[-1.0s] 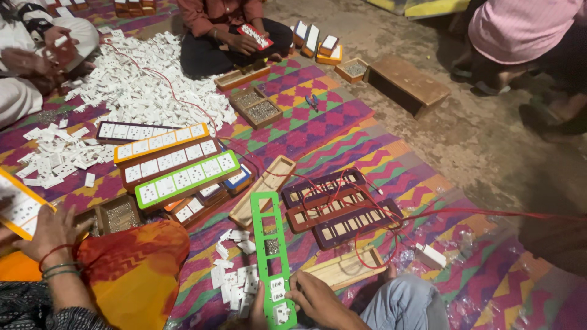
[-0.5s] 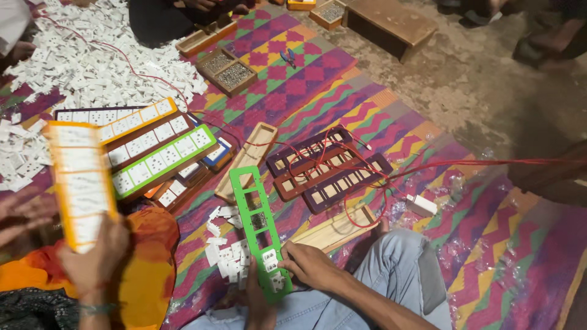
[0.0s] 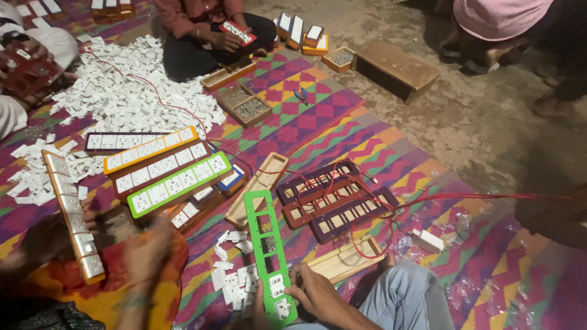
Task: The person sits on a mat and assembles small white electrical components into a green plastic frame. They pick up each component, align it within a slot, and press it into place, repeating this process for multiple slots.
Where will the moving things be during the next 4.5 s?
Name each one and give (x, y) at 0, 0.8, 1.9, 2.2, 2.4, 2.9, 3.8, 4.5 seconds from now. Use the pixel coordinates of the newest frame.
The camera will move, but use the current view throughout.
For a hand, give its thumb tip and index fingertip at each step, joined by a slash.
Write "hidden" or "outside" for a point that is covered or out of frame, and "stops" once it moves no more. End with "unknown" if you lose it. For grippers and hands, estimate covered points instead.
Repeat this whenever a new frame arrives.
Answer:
green plastic switch frame: (271, 258) (272, 257) (287, 246) (290, 246) (290, 246) (280, 250) (281, 254) (285, 252)
smartphone: hidden hidden hidden hidden hidden (495, 164) (518, 129) hidden
red charging cable: (454, 195) (454, 195) (454, 195) (454, 195) (454, 195) (426, 188) (417, 173) (455, 180)
left hand: (268, 272)/(285, 267) (217, 228)/(231, 215) (275, 279)/(290, 272) (275, 277)/(291, 273) (276, 279)/(292, 273) (267, 278)/(288, 273) (245, 276)/(261, 266) (272, 278)/(288, 270)

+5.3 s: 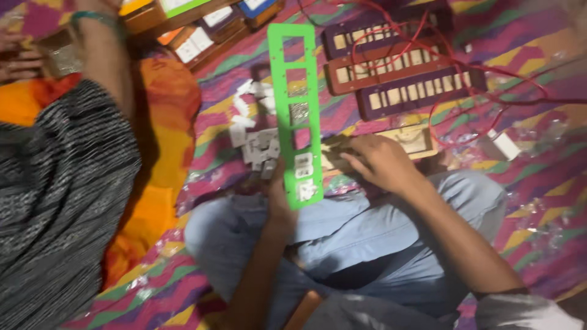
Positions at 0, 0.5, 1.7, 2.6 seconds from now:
green plastic switch frame: (296, 116) (309, 119) (320, 117) (319, 117)
left hand: (275, 160)/(297, 155) outside (303, 128)/(325, 126) (298, 136)/(319, 134)
right hand: (345, 160)/(345, 146) (333, 174)/(326, 165) (330, 153)/(333, 145) (327, 147)/(332, 135)

